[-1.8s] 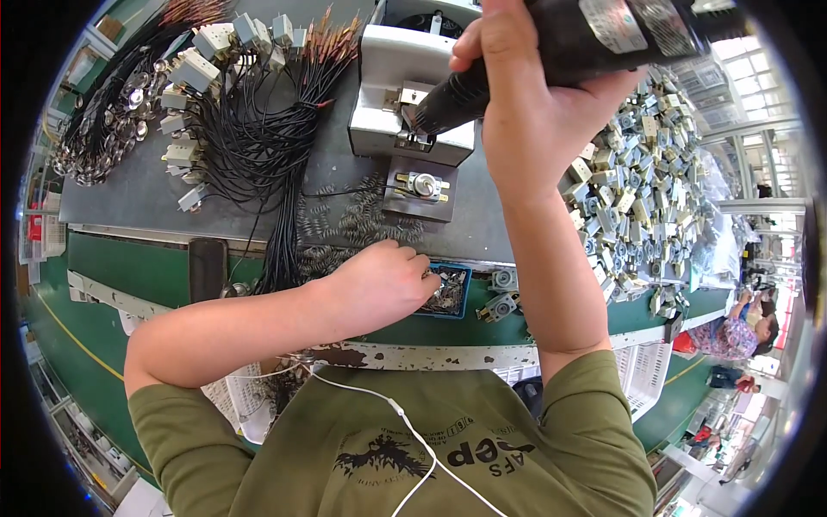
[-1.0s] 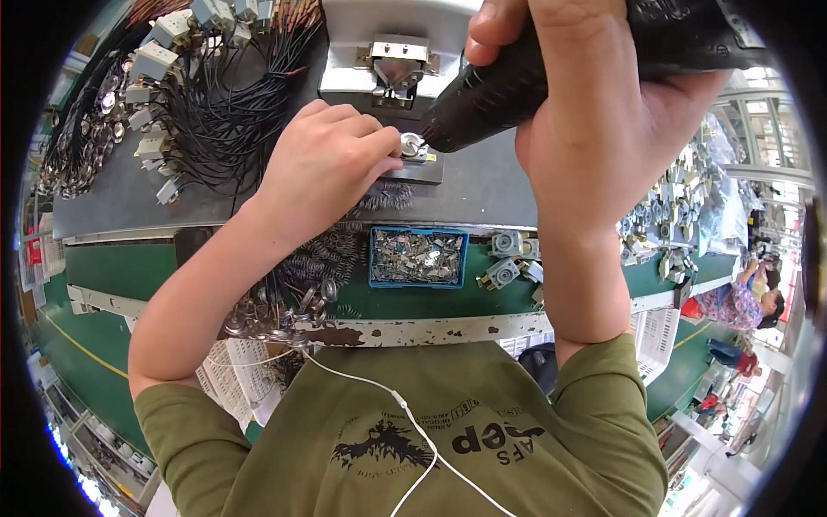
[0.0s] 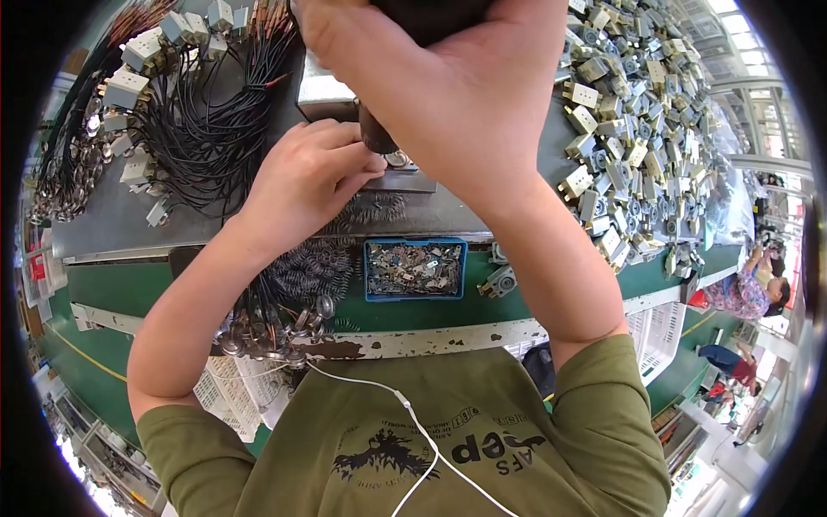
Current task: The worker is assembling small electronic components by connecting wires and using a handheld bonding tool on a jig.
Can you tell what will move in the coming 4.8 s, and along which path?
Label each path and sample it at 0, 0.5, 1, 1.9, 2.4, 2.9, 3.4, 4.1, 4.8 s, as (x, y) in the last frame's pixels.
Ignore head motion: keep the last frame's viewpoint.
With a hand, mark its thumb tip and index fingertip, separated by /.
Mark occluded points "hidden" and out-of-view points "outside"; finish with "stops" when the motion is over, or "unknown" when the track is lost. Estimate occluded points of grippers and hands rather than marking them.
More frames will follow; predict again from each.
black electric screwdriver: (420, 26) (383, 56) (386, 27) (527, 14) stops
thermostat with metal cap and black lead: (397, 158) (397, 158) (311, 136) (140, 118) (128, 88) (128, 88) hidden hidden hidden
grey thermostat housing with brass terminals: hidden hidden hidden (516, 100) (511, 157) (419, 169) (397, 152) stops
left hand: (364, 174)/(366, 166) (371, 163)/(359, 137) (376, 166)/(370, 140) (146, 151)/(112, 104) (149, 150)/(144, 132) (303, 169)/(307, 161) (293, 146)/(293, 131) (272, 143)/(270, 124) (243, 311)/(251, 307)
right hand: outside (240, 51)/outside outside (535, 116)/(515, 90) (524, 177)/(516, 135) (433, 193)/(428, 164) (544, 323)/(543, 306) (661, 448)/(653, 455) (300, 292)/(294, 274)

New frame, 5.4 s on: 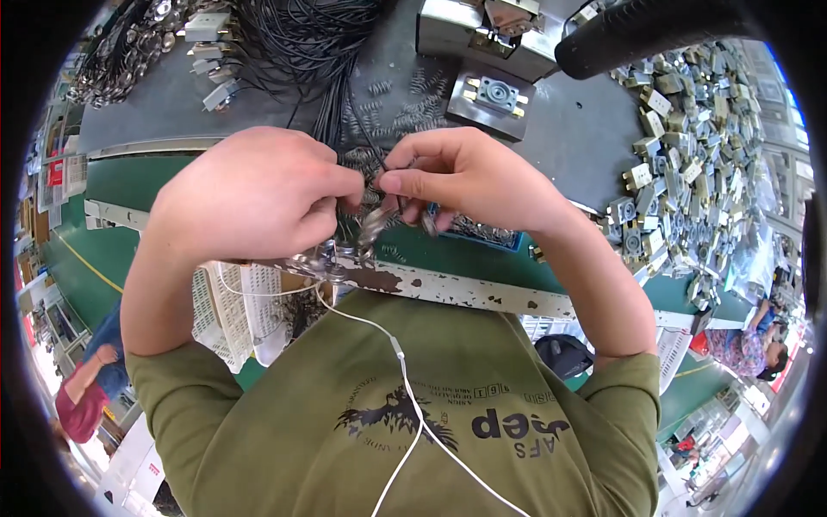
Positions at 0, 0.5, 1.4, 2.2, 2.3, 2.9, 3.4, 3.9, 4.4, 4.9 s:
black electric screwdriver: (653, 26) (653, 26) (653, 26) (653, 26) (653, 26) (653, 26) (653, 26) (653, 26) (653, 26) (695, 21)
round metal capsule with black lead: (375, 225) hidden hidden (550, 190) (547, 181) (562, 137) (513, 148) (487, 177) (489, 98) (493, 103)
left hand: (318, 202)/(331, 199) (350, 48)/(358, 25) (488, 98)/(486, 87) (454, 166)/(463, 151) (446, 150)/(454, 138) (497, 177)/(479, 161) (457, 152)/(444, 137) (449, 169)/(480, 139) (471, 105)/(490, 83) (477, 111)/(491, 87)
right hand: (382, 180)/(384, 188) (428, 196)/(408, 147) (511, 189)/(514, 119) (521, 203)/(530, 178) (528, 200)/(524, 160) (570, 144)/(554, 102) (512, 164)/(501, 120) (563, 153)/(556, 112) unknown

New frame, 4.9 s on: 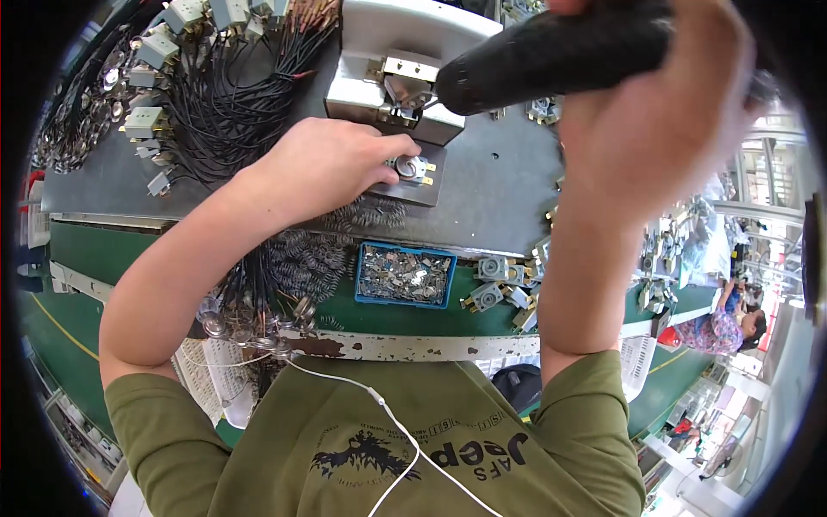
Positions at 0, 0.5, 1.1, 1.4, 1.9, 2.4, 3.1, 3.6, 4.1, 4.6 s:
black electric screwdriver: (594, 52) (557, 4) outside (592, 74) (575, 86) (544, 89) (572, 128) (587, 70) (566, 29) outside
left hand: (390, 179)/(403, 152) (389, 180)/(409, 153) (388, 180)/(406, 153) (392, 177)/(407, 150) (389, 176)/(403, 149) (389, 173)/(405, 150) (397, 203)/(414, 186) (404, 286)/(406, 279) (417, 290)/(420, 274) (407, 284)/(407, 276)

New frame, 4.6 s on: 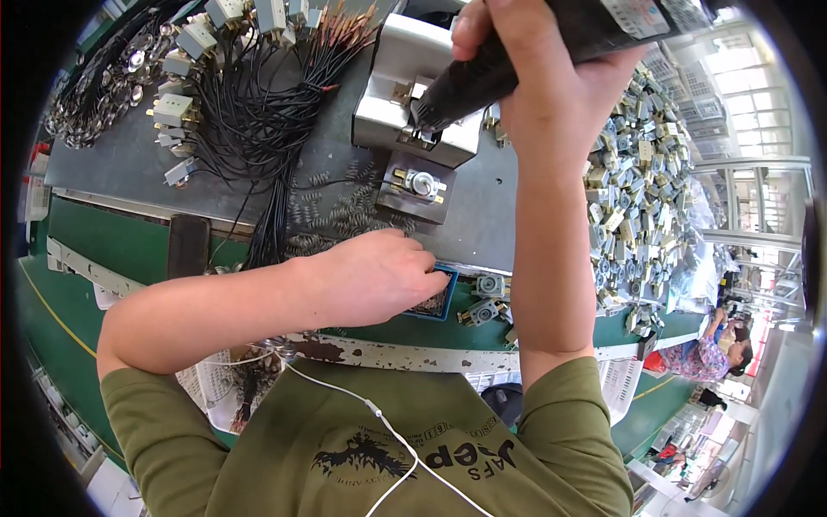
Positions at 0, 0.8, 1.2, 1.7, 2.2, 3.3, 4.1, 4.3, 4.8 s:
black electric screwdriver: (543, 39) (530, 30) (507, 44) (566, 124) (507, 99) (468, 90) (558, 83) stops
grey thermostat housing with brass terminals: (419, 185) (419, 185) (419, 185) (419, 185) (419, 185) (419, 185) (227, 13) (185, 45) hidden
grey thermostat housing with brass terminals: hidden hidden hidden hidden hidden hidden (573, 155) (571, 157) (453, 251)
left hand: (411, 295)/(411, 287) (409, 291)/(413, 285) (402, 268)/(410, 260) (395, 188)/(393, 179) (385, 193)/(386, 185) (393, 184)/(389, 163) (254, 66)/(266, 27) (176, 69)/(176, 57) (299, 197)/(304, 189)
right hand: outside outside outside (465, 52)/(592, 12) (441, 75)/(576, 25) (433, 49)/outside (572, 160)/(572, 140) (584, 155)/(581, 126) (479, 239)/(462, 196)

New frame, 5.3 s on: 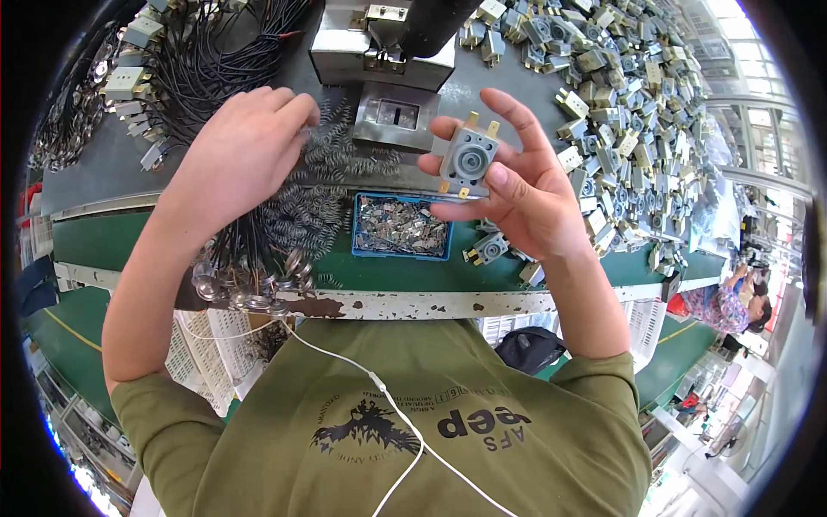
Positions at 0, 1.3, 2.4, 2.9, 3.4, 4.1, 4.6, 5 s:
grey thermostat housing with brass terminals: (470, 158) (402, 116) stops
round metal capsule with black lead: hidden (278, 269) hidden (475, 181) (469, 183) (444, 146) (468, 118) (427, 144)
left hand: (294, 140)/(298, 126) (233, 234)/(234, 238) (277, 103)/(278, 81) (392, 112)/(390, 98) (396, 129)/(402, 106) (372, 150)/(371, 133) (385, 158)/(388, 149) (360, 162)/(356, 150)
right hand: (488, 170)/(478, 85) (310, 229)/(308, 216) (401, 190)/(389, 172) (434, 188)/(428, 151) (448, 200)/(462, 151) (454, 144)/(428, 111) (485, 122)/(464, 97) (431, 157)/(418, 124)

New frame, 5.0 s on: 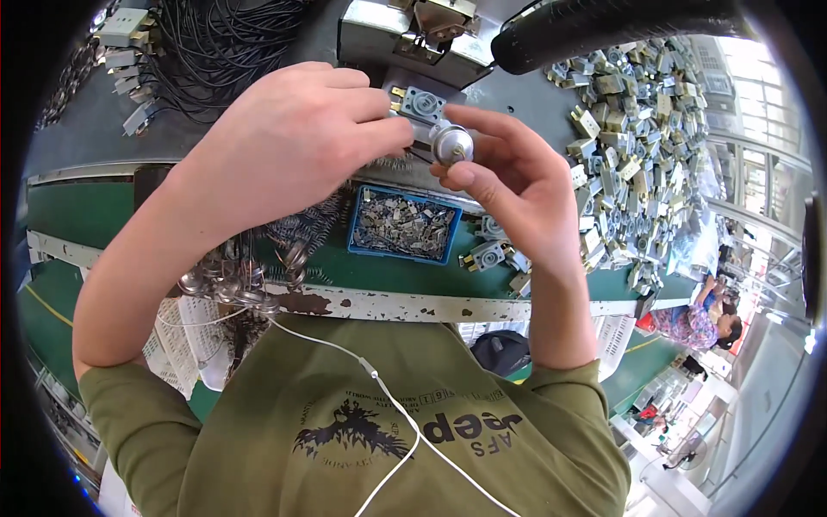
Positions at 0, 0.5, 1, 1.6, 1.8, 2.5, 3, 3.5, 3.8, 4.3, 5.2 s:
black electric screwdriver: (607, 22) (607, 22) (607, 22) (674, 66) (644, 10) outside (649, 43) (624, 50) (601, 50) (580, 52) (663, 30)
round metal capsule with black lead: (452, 145) (451, 169) (464, 99) (457, 94) (444, 95) (433, 94) (447, 97) (447, 104) (439, 102) (438, 111) (467, 95)
left hand: (375, 153)/(374, 139) (385, 178)/(375, 152) (398, 117)/(417, 91) (395, 114)/(420, 94) (394, 118)/(421, 98) (391, 106)/(424, 99) (400, 114)/(427, 93) (399, 111)/(422, 93) (399, 108)/(422, 89) (393, 113)/(421, 94) (388, 240)/(391, 235)
right hand: (454, 159)/(443, 121) (429, 187)/(416, 152) (644, 118)/(663, 67) unknown

